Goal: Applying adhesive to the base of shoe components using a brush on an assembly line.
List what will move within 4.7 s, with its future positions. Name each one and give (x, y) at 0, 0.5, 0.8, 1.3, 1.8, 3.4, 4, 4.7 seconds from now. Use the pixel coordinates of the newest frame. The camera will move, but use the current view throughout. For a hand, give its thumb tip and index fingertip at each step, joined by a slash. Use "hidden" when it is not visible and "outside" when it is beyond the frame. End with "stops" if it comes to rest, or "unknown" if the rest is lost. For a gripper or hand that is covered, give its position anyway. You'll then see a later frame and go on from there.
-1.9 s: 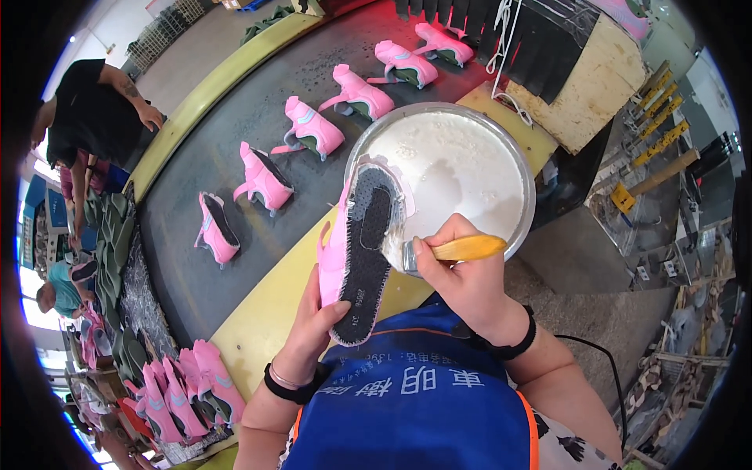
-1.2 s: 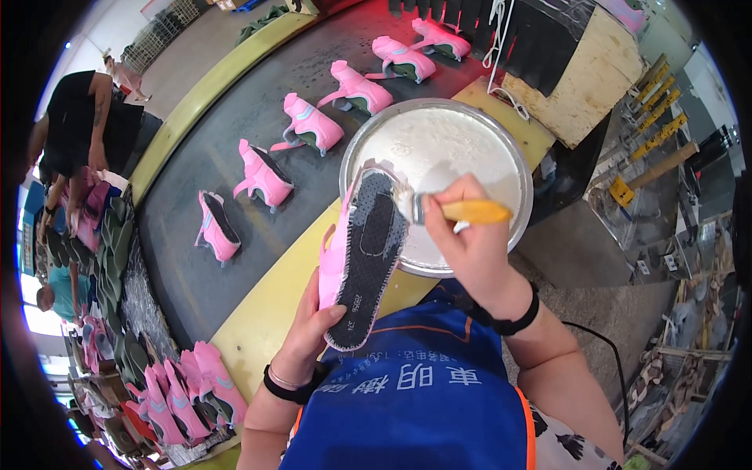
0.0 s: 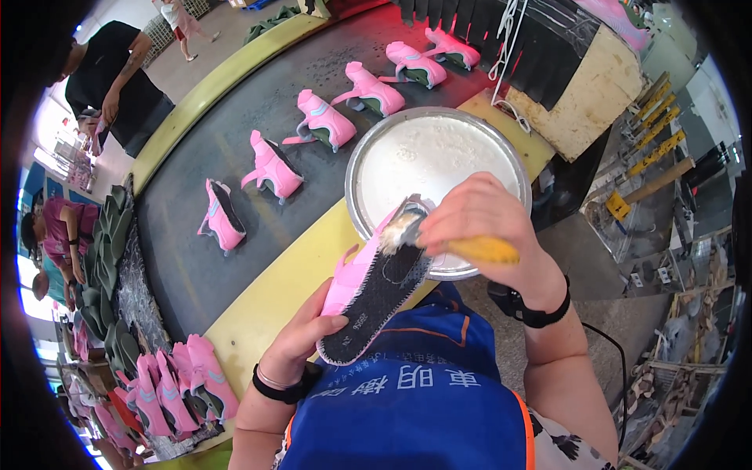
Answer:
yellow-handled glue brush: (449, 241) (471, 206) (460, 221) (426, 239) (501, 197) (423, 253) (390, 276) (376, 286)
pink shoe upper with black base: (374, 282) (373, 283) (364, 284) (327, 262) (214, 282) (196, 248) stops
left hand: (343, 323)/(360, 263) (334, 330)/(352, 265) (334, 332)/(349, 270) (303, 311)/(324, 271) (205, 287)/(221, 278) (305, 291)/(300, 278) (327, 268)/(321, 256) (323, 269)/(318, 261)
right hand: (435, 254)/(433, 240) (446, 208)/(460, 210) (444, 213)/(459, 221) (412, 227)/(425, 234) (513, 183)/(503, 177) (411, 247)/(414, 242) (373, 272)/(376, 262) (360, 280)/(360, 272)

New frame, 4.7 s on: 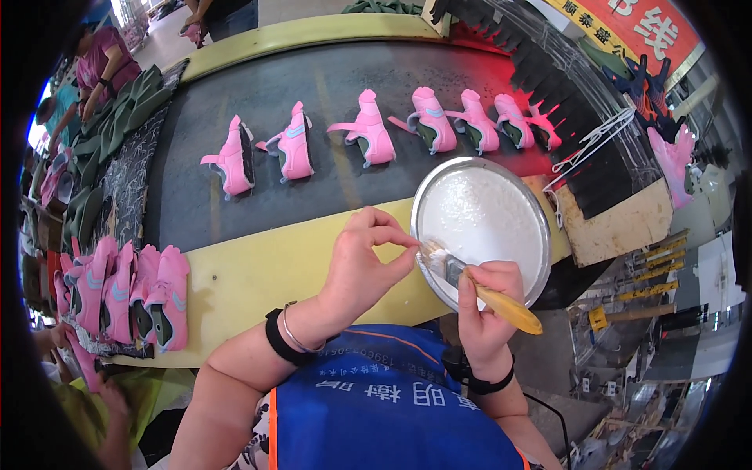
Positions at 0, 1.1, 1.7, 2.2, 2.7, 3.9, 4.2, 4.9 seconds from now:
yellow-handled glue brush: (478, 288) (496, 281) (503, 279) (507, 266) (497, 267) (501, 269) (480, 305) (493, 271)
pink shoe upper with black base: (170, 296) (170, 296) (170, 296) (172, 294) (257, 272) (350, 292) (375, 301) (373, 300)
left hand: (412, 252)/(410, 242) (298, 227)/(297, 226) (276, 198)/(273, 211) (166, 284)/(143, 278) (257, 310)/(228, 279) (334, 300)/(360, 272) (388, 305)/(402, 286) (372, 312)/(390, 282)
right hand: (461, 277)/(473, 270) (489, 273)/(494, 270) (525, 275)/(508, 248) (529, 258)/(515, 249) (510, 259)/(503, 256) (481, 263)/(493, 255) (464, 299)/(471, 290) (473, 269)/(484, 266)

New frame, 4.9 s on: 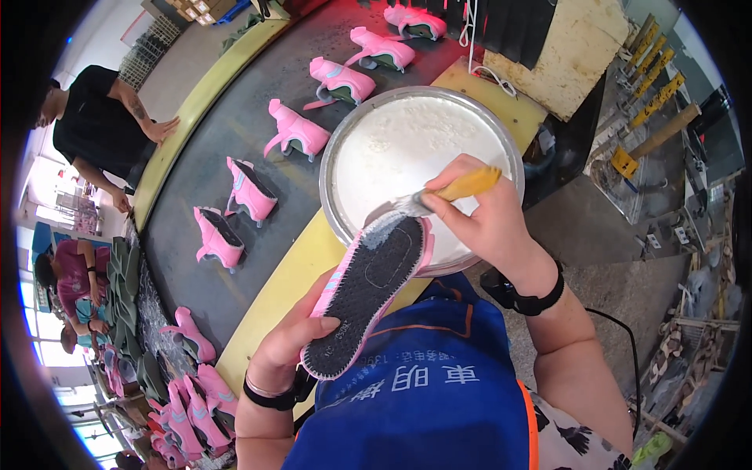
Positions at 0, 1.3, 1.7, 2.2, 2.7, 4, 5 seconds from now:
yellow-handled glue brush: (447, 193) (414, 219) (419, 249) (422, 178) (370, 258) (450, 229) (513, 199)
pink shoe upper with black base: (365, 291) (328, 279) (319, 283) (331, 313) (327, 337) (288, 307) (198, 294)
left hand: (334, 323)/(362, 268) (336, 326)/(303, 253) (327, 329)/(298, 257) (317, 361)/(313, 280) (291, 361)/(324, 305) (302, 352)/(266, 314) (206, 293)/(186, 294)
right hand: (423, 207)/(431, 196) (379, 217)/(397, 220) (382, 249)/(398, 251) (386, 183)/(398, 180) (353, 274)/(345, 262) (413, 220)/(426, 220) (520, 183)/(514, 187)

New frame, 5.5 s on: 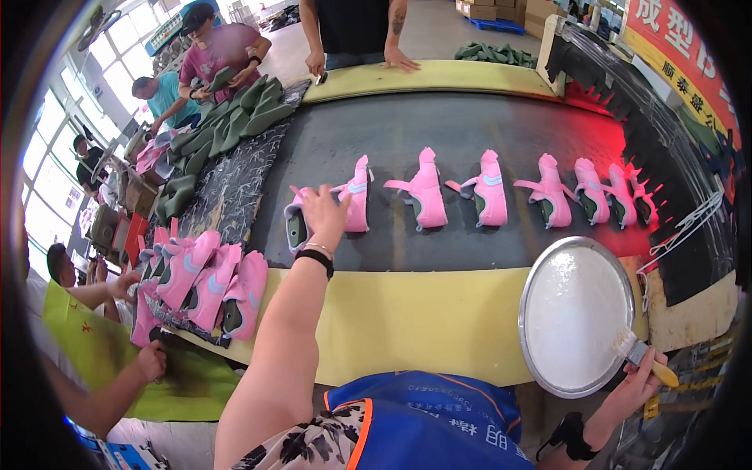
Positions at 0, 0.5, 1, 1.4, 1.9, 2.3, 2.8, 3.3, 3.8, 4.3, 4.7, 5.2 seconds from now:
yellow-handled glue brush: (645, 358) (638, 359) (576, 347) (581, 355) (598, 351) (583, 381) (586, 380) (592, 374) (588, 375) (599, 359) (601, 360) (586, 367)
pink shoe upper with black base: (300, 219) (302, 229) (365, 298) (407, 316) (512, 360) (542, 368) (540, 374) (535, 374) (534, 373) (535, 374) (535, 366) (514, 361)
left hand: (348, 202)/(320, 180) (304, 229)/(289, 226) (341, 315)/(317, 282) (379, 337)/(384, 297) (476, 356)/(490, 329) (516, 363)/(519, 347) (511, 369)/(514, 350) (502, 372)/(508, 345) (499, 372)/(507, 348) (495, 376)/(507, 346) (491, 383)/(506, 328) (475, 384)/(493, 308)
right hand: (653, 352)/(650, 350) (644, 350)/(642, 349) (565, 345)/(572, 342) (563, 354)/(570, 351) (587, 348)/(597, 345) (568, 381)/(579, 370) (573, 375)/(584, 368) (577, 367)/(591, 361) (577, 381)/(584, 369) (587, 354)/(592, 354) (595, 347)/(595, 357) (579, 351)/(581, 363)

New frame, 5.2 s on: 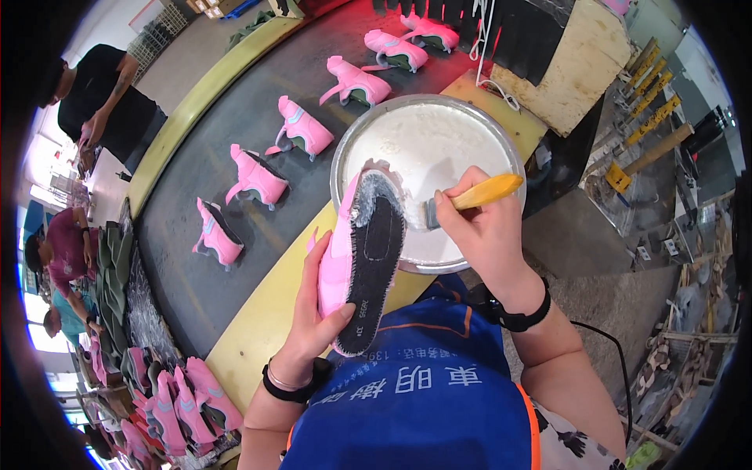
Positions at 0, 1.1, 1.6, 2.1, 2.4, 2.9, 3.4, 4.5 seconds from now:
yellow-handled glue brush: (463, 201) (454, 168) (432, 246) (416, 274) (428, 236) (438, 227) (480, 235) (528, 188)
pink shoe upper with black base: (362, 260) (365, 287) (358, 321) (354, 329) (344, 327) (341, 326) (228, 294) (186, 283)
left hand: (358, 304)/(332, 228) (349, 336)/(333, 251) (311, 326)/(359, 296) (310, 339)/(352, 299) (301, 348)/(341, 299) (306, 362)/(335, 293) (216, 314)/(240, 293) (220, 349)/(192, 349)
right hand: (438, 194)/(454, 201) (426, 175)/(438, 174) (409, 265)/(404, 250) (404, 284)/(399, 273) (419, 250)/(416, 238) (413, 229)/(429, 231) (468, 224)/(479, 230) (538, 165)/(535, 169)

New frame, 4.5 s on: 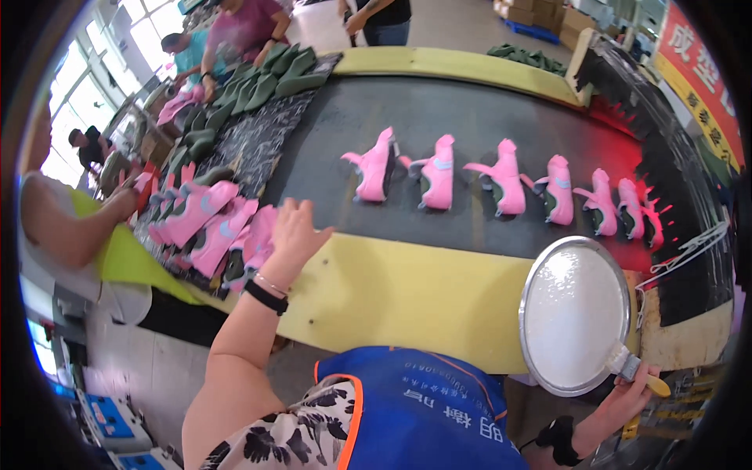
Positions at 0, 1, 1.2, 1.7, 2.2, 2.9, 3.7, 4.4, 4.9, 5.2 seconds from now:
yellow-handled glue brush: (636, 371) (659, 350) (651, 358) (630, 377) (610, 379) (560, 358) (588, 363) (579, 360) (585, 349) (589, 351)
pink shoe upper with black base: (261, 241) (261, 241) (266, 247) (280, 260) (369, 298) (374, 284) (469, 335) (480, 344) (477, 342) (473, 341)
left hand: (329, 234)/(307, 203) (402, 159)/(373, 146) (383, 169)/(362, 152) (283, 269)/(265, 234) (373, 317)/(365, 276) (363, 319)/(373, 268) (469, 342)/(484, 322) (491, 348)/(499, 335) (483, 351)/(496, 330) (473, 356)/(493, 322)
right hand: (650, 365)/(646, 366) (672, 341)/(674, 340) (666, 351)/(668, 347) (648, 372)/(649, 360) (619, 369)/(617, 370) (541, 354)/(547, 351) (582, 356)/(589, 355) (562, 356)/(572, 350) (575, 345)/(584, 341) (582, 340)/(588, 341)

